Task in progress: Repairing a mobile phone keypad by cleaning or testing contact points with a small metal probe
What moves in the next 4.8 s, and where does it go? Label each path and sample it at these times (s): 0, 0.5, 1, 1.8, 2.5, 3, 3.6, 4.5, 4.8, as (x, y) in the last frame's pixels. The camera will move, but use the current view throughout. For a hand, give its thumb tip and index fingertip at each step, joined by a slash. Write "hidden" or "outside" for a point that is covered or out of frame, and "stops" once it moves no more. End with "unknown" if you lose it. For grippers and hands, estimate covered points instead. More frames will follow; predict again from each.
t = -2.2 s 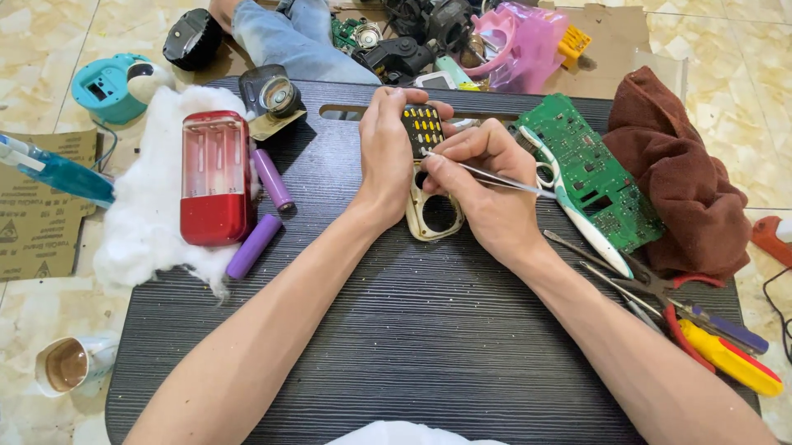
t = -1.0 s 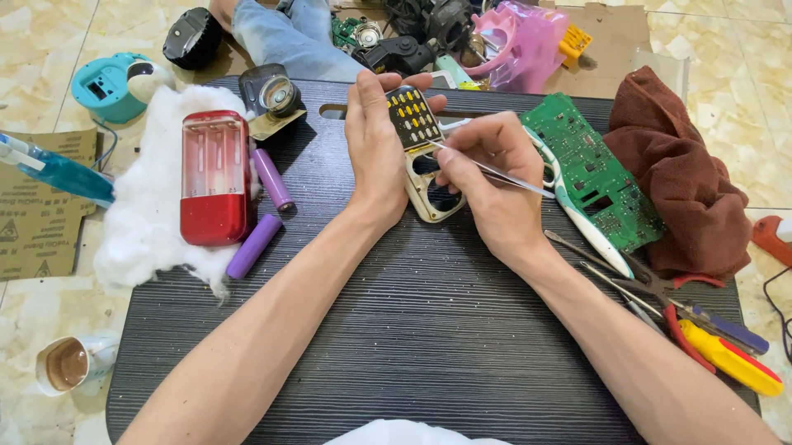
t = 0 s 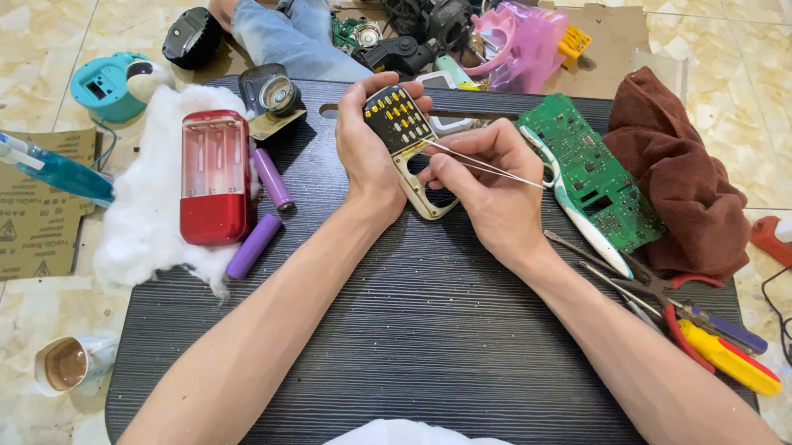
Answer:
metal tweezers: (485, 166) (467, 193) (470, 192) (461, 200) (475, 183) (460, 200) (464, 200) (463, 201) (474, 189)
right hand: (438, 163)/(455, 152) (425, 181)/(440, 188) (429, 175)/(442, 182) (419, 185)/(431, 192) (427, 174)/(435, 179) (423, 188)/(439, 189) (424, 185)/(438, 188) (421, 190)/(432, 194) (431, 180)/(438, 179)

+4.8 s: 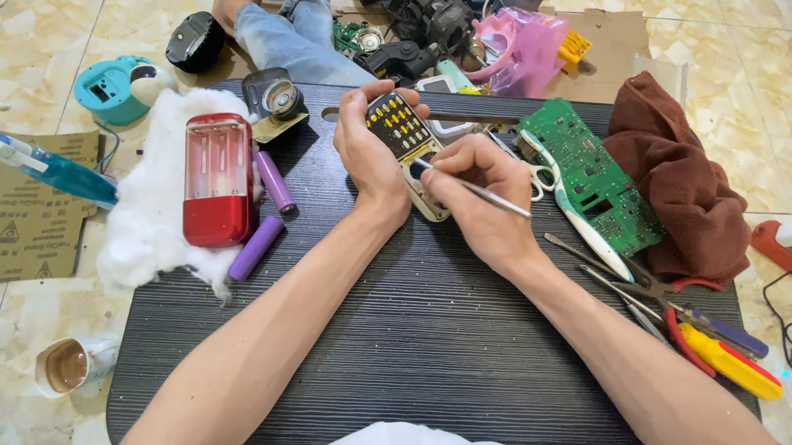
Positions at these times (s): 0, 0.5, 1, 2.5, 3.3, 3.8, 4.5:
metal tweezers: (474, 189) (467, 197) (470, 195) (487, 186) (482, 189) (494, 175) (481, 190)
right hand: (431, 180)/(438, 179) (425, 188)/(434, 187) (430, 184)/(440, 182) (439, 170)/(451, 172) (438, 174)/(451, 173) (444, 165)/(459, 164) (435, 181)/(445, 180)

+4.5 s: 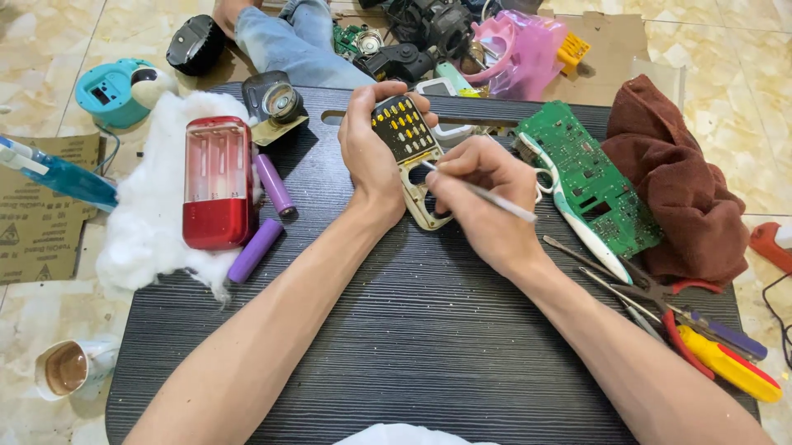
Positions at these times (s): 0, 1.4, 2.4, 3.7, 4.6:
metal tweezers: (480, 192) (466, 205) (479, 189) (496, 160) (486, 169)
left hand: (363, 96)/(398, 88) (359, 99)/(390, 85) (362, 100)/(393, 86) (404, 74)/(446, 98) (403, 80)/(443, 104)
right hand: (434, 182)/(444, 181) (420, 192)/(431, 195) (429, 181)/(437, 177) (452, 160)/(468, 155) (437, 169)/(454, 166)

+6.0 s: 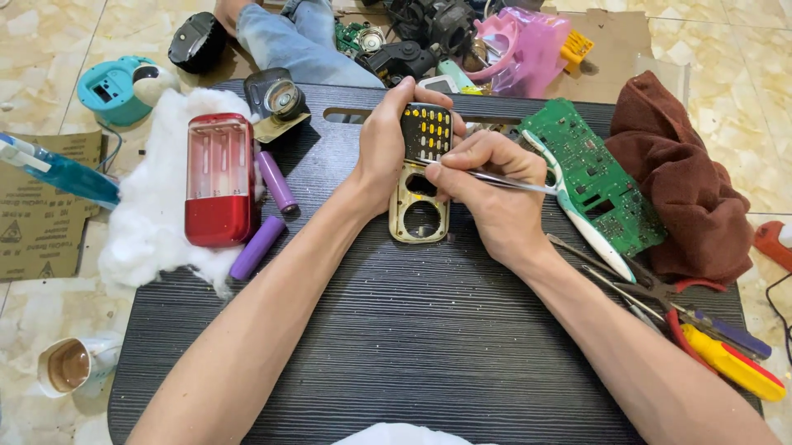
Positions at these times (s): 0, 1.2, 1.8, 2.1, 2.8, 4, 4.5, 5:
gold phone casing with black keypad: (423, 169) (422, 171) (423, 167) (418, 156) (417, 157) (416, 157) (394, 141) (401, 150)
metal tweezers: (490, 177) (482, 178) (488, 183) (494, 184) (488, 180) (493, 171) (547, 174) (546, 183)
left hand: (404, 81)/(445, 104) (400, 84)/(440, 105) (387, 92)/(424, 94) (363, 97)/(395, 83) (352, 100)/(386, 90) (355, 101)/(385, 92) (343, 71)/(379, 68) (372, 79)/(400, 78)
right hand: (436, 175)/(450, 172) (431, 176)/(446, 173) (431, 172)/(446, 170) (443, 167)/(450, 159) (428, 163)/(443, 156) (439, 153)/(453, 149) (496, 134)/(484, 160) (538, 158)/(552, 141)

